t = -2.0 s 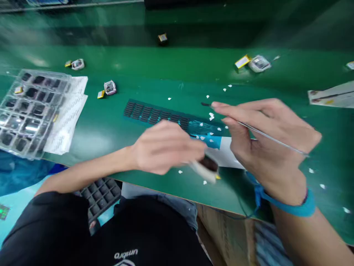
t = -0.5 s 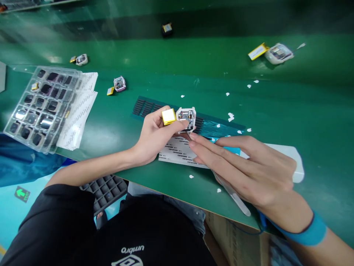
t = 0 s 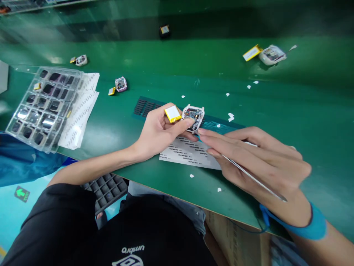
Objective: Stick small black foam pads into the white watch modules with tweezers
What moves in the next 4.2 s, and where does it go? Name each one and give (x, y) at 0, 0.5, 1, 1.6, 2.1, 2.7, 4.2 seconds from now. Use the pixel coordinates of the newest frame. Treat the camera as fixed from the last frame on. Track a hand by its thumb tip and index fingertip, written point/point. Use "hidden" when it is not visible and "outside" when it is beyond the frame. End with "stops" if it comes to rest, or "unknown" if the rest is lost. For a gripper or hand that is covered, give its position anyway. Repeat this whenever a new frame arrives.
metal tweezers: (243, 170) (236, 164) (229, 164) (235, 163) hidden hidden (197, 125)
white watch module with yellow battery: (192, 118) (174, 86) (171, 75) (162, 66) stops
white watch module with yellow battery: (273, 55) (273, 55) (273, 55) (273, 55) (240, 47) (170, 103) (173, 117)
left hand: (202, 120)/(181, 123) (176, 95)/(172, 79) (164, 90)/(169, 83) (226, 68)/(225, 58) (249, 45)/(243, 39) (187, 102)/(190, 106) (177, 122)/(186, 106)
right hand: (212, 147)/(203, 139) (209, 144)/(201, 134) (208, 145)/(196, 143) (215, 145)/(194, 138) (216, 152)/(204, 143) (184, 111)/(181, 99) (187, 114)/(183, 113)

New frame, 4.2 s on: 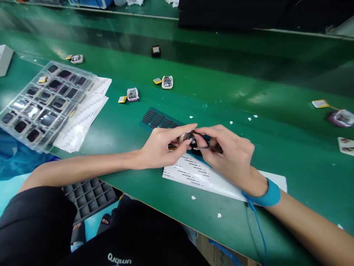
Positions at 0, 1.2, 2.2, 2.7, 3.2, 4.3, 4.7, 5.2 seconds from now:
metal tweezers: (206, 148) (199, 148) (208, 147) (213, 147) (210, 148) (210, 144) (207, 146) (200, 150)
left hand: (187, 142)/(196, 127) (187, 137)/(194, 126) (191, 136)/(195, 130) (192, 138)/(195, 133) (190, 137)/(193, 134) (187, 135)/(185, 130) (182, 135)/(185, 133) (187, 138)/(190, 134)
right hand: (196, 135)/(193, 134) (195, 135)/(189, 130) (197, 135)/(195, 137) (201, 133)/(197, 126) (197, 133)/(194, 135) (199, 132)/(192, 132) (199, 134)/(189, 134) (204, 139)/(187, 130)

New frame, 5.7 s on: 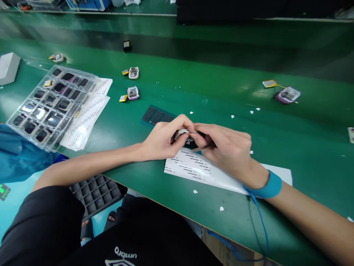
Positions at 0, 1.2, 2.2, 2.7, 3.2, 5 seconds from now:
metal tweezers: (204, 149) (214, 144) (289, 166) (274, 177) (300, 173) (289, 167)
white watch module with yellow battery: (183, 134) (187, 137) (197, 170) (198, 169) (200, 166) (201, 153)
left hand: (185, 134)/(191, 134) (190, 138)/(195, 136) (188, 166)/(201, 171) (194, 167)/(202, 169) (198, 167)/(206, 168) (201, 156)/(214, 149)
right hand: (192, 133)/(189, 132) (192, 136)/(195, 135) (259, 153)/(248, 164) (249, 167)/(239, 190) (275, 164)/(248, 175) (270, 156)/(247, 152)

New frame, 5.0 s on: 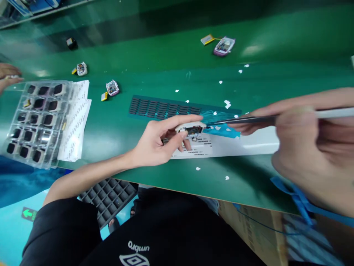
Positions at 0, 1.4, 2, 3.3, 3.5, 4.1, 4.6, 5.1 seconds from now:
metal tweezers: (282, 118) (265, 120) (267, 115) (295, 147) (255, 169) (229, 166) (235, 158) (246, 153)
white watch module with yellow battery: (191, 131) (204, 138) (200, 144) (186, 104) (178, 103) (173, 115) (177, 116) (176, 113)
small black foam pad: hidden hidden (211, 122) (213, 98) (196, 115) hidden hidden hidden
left hand: (191, 133)/(204, 123) (195, 139)/(205, 133) (194, 144)/(198, 140) (184, 107)/(187, 117) (180, 109)/(176, 112) (187, 122)/(171, 123) (188, 124)/(187, 109) (189, 122)/(189, 111)
right hand: (260, 112)/(237, 116) (233, 122)/(223, 126) (234, 118)/(224, 128) (243, 121)/(248, 101) (227, 148)/(209, 134) (216, 143)/(199, 141) (210, 143)/(193, 132) (208, 138)/(197, 131)

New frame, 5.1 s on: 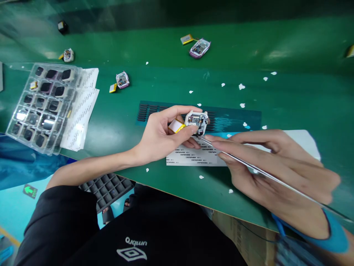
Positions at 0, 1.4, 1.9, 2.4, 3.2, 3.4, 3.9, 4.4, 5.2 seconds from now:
metal tweezers: (263, 173) (298, 188) (288, 170) (283, 146) (239, 161) (228, 161) (253, 167) (258, 161) (229, 180)
white watch module with yellow battery: (196, 123) hidden (130, 47) stops
purple watch module with yellow battery: (200, 49) hidden (186, 54) (217, 134) (207, 143) (202, 149) (205, 154) (208, 150) (207, 151)
right hand: (219, 147)/(210, 140) (251, 149)/(242, 148) (244, 143)/(237, 139) (262, 139)/(242, 128) (216, 145)/(213, 147) (214, 148)/(209, 150) (225, 146)/(217, 146) (239, 132)/(233, 118) (220, 155)/(223, 139)

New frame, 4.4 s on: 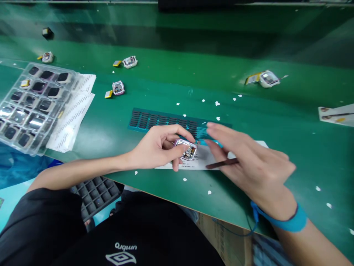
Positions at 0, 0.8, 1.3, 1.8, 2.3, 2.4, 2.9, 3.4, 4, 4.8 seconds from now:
metal tweezers: (227, 163) (205, 178) (227, 165) (231, 149) (242, 138) (243, 135) (236, 133) (238, 130) (256, 146) (251, 146)
purple watch module with yellow battery: (186, 150) (187, 153) (187, 152) (190, 155) (192, 166) (190, 166) (188, 158) (188, 156) (196, 151) (194, 152)
left hand: (193, 151)/(193, 146) (193, 156)/(191, 149) (193, 150)/(188, 151) (201, 160)/(198, 154) (193, 168)/(194, 164) (191, 168)/(194, 164) (187, 160)/(188, 156) (187, 157)/(190, 154) (199, 163)/(205, 145) (194, 158)/(203, 144)
right hand: (214, 139)/(208, 127) (200, 158)/(200, 143) (199, 152)/(191, 146) (201, 148)/(202, 156) (235, 119)/(215, 146) (236, 119)/(216, 144) (220, 123)/(213, 145) (225, 122)/(214, 135) (233, 138)/(222, 144) (224, 135)/(213, 147)

